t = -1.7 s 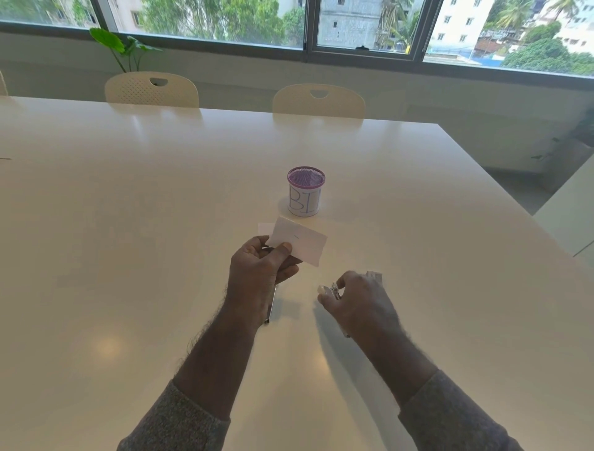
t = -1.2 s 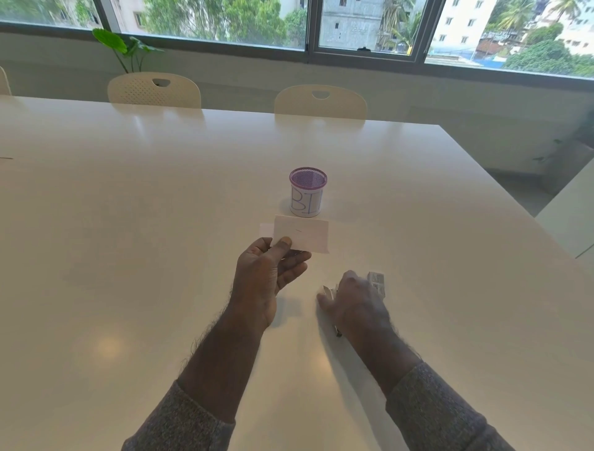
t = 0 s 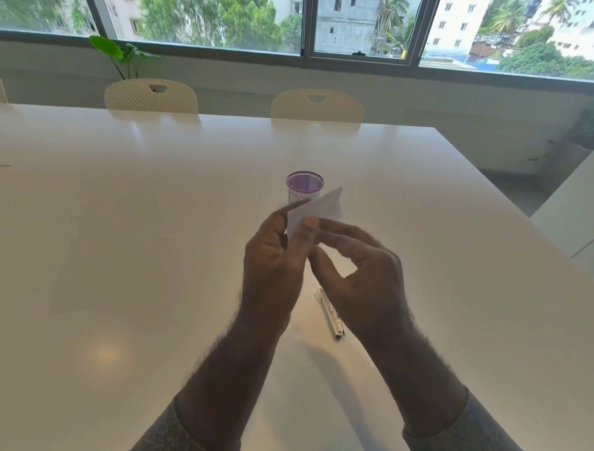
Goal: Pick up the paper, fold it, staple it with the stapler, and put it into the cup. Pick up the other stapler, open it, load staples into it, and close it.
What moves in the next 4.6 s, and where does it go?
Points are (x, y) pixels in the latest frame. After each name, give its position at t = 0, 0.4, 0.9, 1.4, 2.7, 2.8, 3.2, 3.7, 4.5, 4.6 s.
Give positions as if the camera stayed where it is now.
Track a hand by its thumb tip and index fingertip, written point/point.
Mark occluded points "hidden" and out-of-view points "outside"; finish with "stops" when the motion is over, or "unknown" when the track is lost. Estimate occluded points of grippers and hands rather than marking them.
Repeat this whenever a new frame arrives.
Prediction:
small white paper: (314, 209) (318, 214) (322, 216) (305, 214) (310, 172) (307, 176) hidden hidden hidden hidden
left hand: (308, 216)/(310, 202) (295, 205)/(307, 199) (294, 203)/(294, 194) (293, 219)/(304, 210) (240, 270)/(228, 248) (240, 271)/(228, 249) (240, 271)/(229, 248) (240, 271)/(230, 250) (263, 295)/(265, 287) (263, 292)/(262, 285)
right hand: (313, 245)/(308, 228) (347, 207)/(340, 205) (352, 212)/(341, 216) (303, 254)/(300, 228) (325, 167)/(319, 168) (320, 168)/(314, 170) (302, 179)/(305, 181) (296, 194)/(292, 192) (269, 294)/(275, 288) (269, 292)/(275, 284)

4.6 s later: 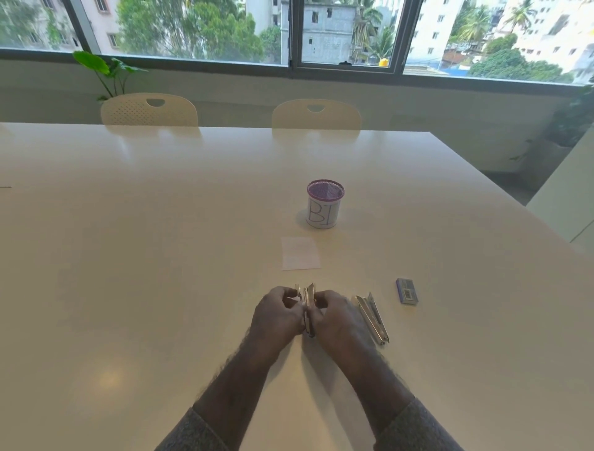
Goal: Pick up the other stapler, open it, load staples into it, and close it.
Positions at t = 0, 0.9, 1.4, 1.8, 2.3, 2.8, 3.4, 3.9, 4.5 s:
silver metal stapler: (308, 310) (316, 310) (313, 306) (314, 306) (308, 288) (315, 311) (320, 317) stops
left hand: (300, 303)/(297, 296) (309, 301)/(314, 302) (306, 296)/(310, 295) (300, 278)/(303, 274) (285, 273)/(294, 261) (306, 284)/(320, 271) (313, 291)/(327, 284) (305, 287)/(319, 281) (306, 291)/(308, 298)
right hand: (310, 303)/(312, 294) (310, 303)/(316, 304) (309, 299)/(313, 298) (322, 288)/(326, 287) (308, 322)/(323, 303) (316, 279)/(308, 249) (314, 286)/(310, 274) (315, 294)/(315, 288) (318, 307)/(318, 304)

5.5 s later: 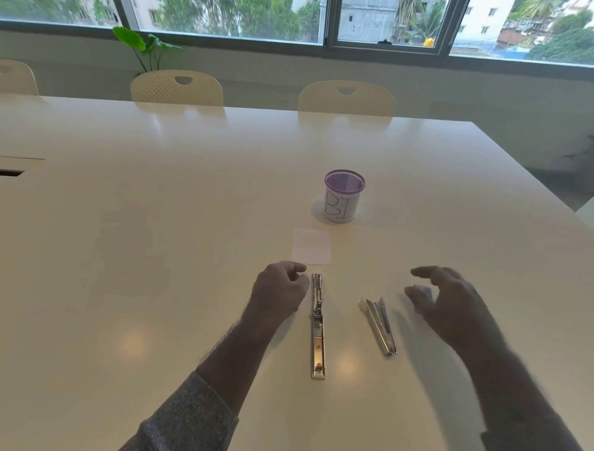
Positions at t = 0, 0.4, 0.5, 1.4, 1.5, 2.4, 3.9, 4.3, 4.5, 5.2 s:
small blue staple box: (414, 291) (411, 288) (388, 278) (333, 260) (332, 258) (337, 264) (316, 259) (317, 258) (324, 260) (336, 266)
left hand: (303, 276)/(307, 269) (325, 259)/(330, 244) (340, 259)/(342, 242) (329, 252)/(330, 247) (326, 250)/(328, 247) (329, 260)/(333, 255) (306, 248)/(313, 245) (311, 247)/(314, 244) (320, 249)/(322, 246) (333, 262)/(335, 252)
right hand: (408, 298)/(410, 279) (407, 305)/(405, 273) (388, 298)/(388, 259) (349, 289)/(347, 272) (348, 289)/(350, 280) (361, 279)/(366, 287) (341, 362)/(341, 361) (355, 335)/(350, 329) (361, 303)/(358, 295) (350, 290)/(347, 284)

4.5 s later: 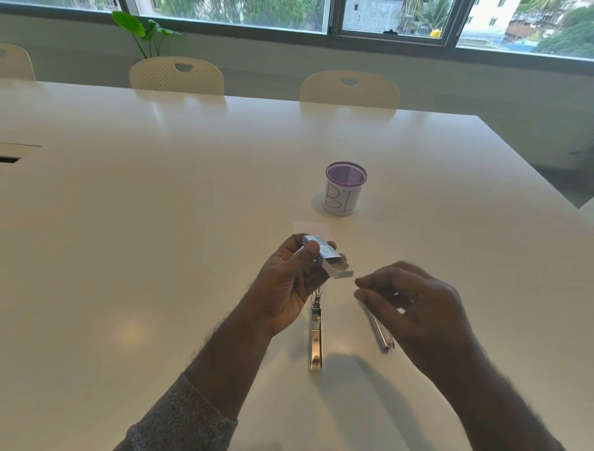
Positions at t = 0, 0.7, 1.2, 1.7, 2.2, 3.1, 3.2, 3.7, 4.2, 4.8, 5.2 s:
silver metal stapler: (316, 318) (316, 318) (316, 318) (316, 318) (316, 318) (316, 318) (316, 318) (324, 304) (324, 304) (333, 315) (335, 321)
small blue staple box: (324, 253) (336, 260) (340, 271) (371, 260) (416, 277) (419, 280) (419, 280) (419, 280) (419, 280) hidden hidden
left hand: (320, 242)/(322, 239) (333, 255)/(335, 246) (345, 268)/(348, 251) (343, 255)/(345, 243) (293, 263)/(284, 235) (286, 279)/(274, 250) (286, 279)/(274, 250) (290, 269)/(278, 240) (317, 276)/(332, 267) (329, 284)/(346, 280) (333, 288)/(351, 287)
right hand: (360, 297)/(358, 289) (350, 284)/(346, 278) (352, 291)/(349, 289) (389, 280)/(379, 272) (422, 290)/(422, 289) (319, 297)/(316, 278) (313, 295)/(312, 278) (320, 286)/(318, 284) (319, 289)/(319, 281) (335, 276)/(336, 270) (333, 282)/(335, 278)

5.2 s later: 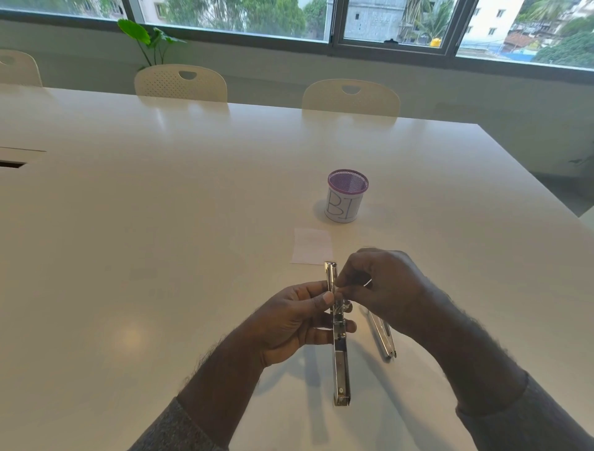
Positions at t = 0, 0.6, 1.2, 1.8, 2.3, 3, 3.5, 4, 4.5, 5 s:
silver metal stapler: (338, 330) (342, 335) (343, 331) (344, 340) (342, 337) (338, 327) (341, 331) (333, 317) (318, 297) (327, 294)
left hand: (335, 296)/(353, 295) (337, 301)/(358, 300) (336, 299)/(358, 294) (341, 305)/(361, 301) (338, 304)/(357, 297) (330, 296)/(346, 287) (337, 300)/(353, 292) (324, 287)/(339, 276) (308, 276)/(314, 271) (323, 298)/(336, 291)
right hand: (336, 290)/(337, 286) (339, 297)/(339, 294) (343, 296)/(347, 280) (337, 311)/(343, 284) (339, 297)/(342, 274) (344, 291)/(352, 290) (344, 290)/(343, 290) (335, 313)/(345, 294) (347, 303)/(350, 289) (334, 287)/(323, 283)

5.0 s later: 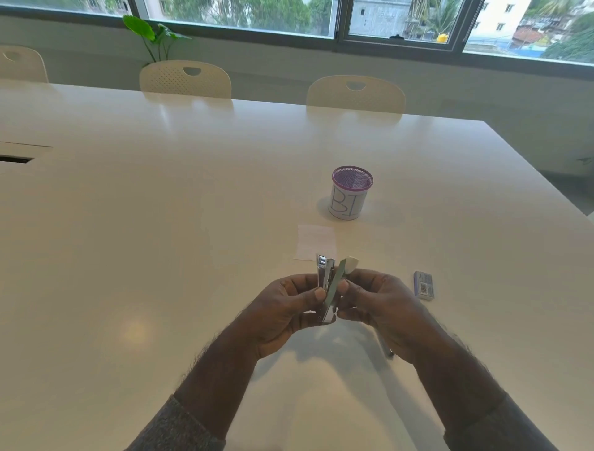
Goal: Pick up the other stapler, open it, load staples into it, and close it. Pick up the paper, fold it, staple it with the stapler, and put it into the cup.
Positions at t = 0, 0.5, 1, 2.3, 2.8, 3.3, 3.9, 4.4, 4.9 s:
small white paper: (316, 242) (316, 242) (316, 242) (316, 242) (318, 241) (318, 226) (329, 224) (322, 228) (313, 228)
silver metal stapler: (330, 290) (331, 286) (329, 286) (317, 304) (319, 302) (320, 316) stops
left hand: (327, 294)/(340, 287) (325, 284)/(320, 284) (324, 284)/(329, 283) (300, 251)/(299, 240) (314, 254)/(308, 238) (310, 228)/(305, 227) (293, 220)/(318, 232) (306, 232)/(318, 232) (304, 233)/(314, 232)
right hand: (338, 283)/(326, 280) (327, 282)/(322, 285) (321, 287)/(328, 283) (312, 297)/(323, 293) (303, 292)/(327, 291) (334, 269)/(343, 269) (346, 234)/(343, 234) (321, 243)/(328, 232) (317, 244)/(323, 230)

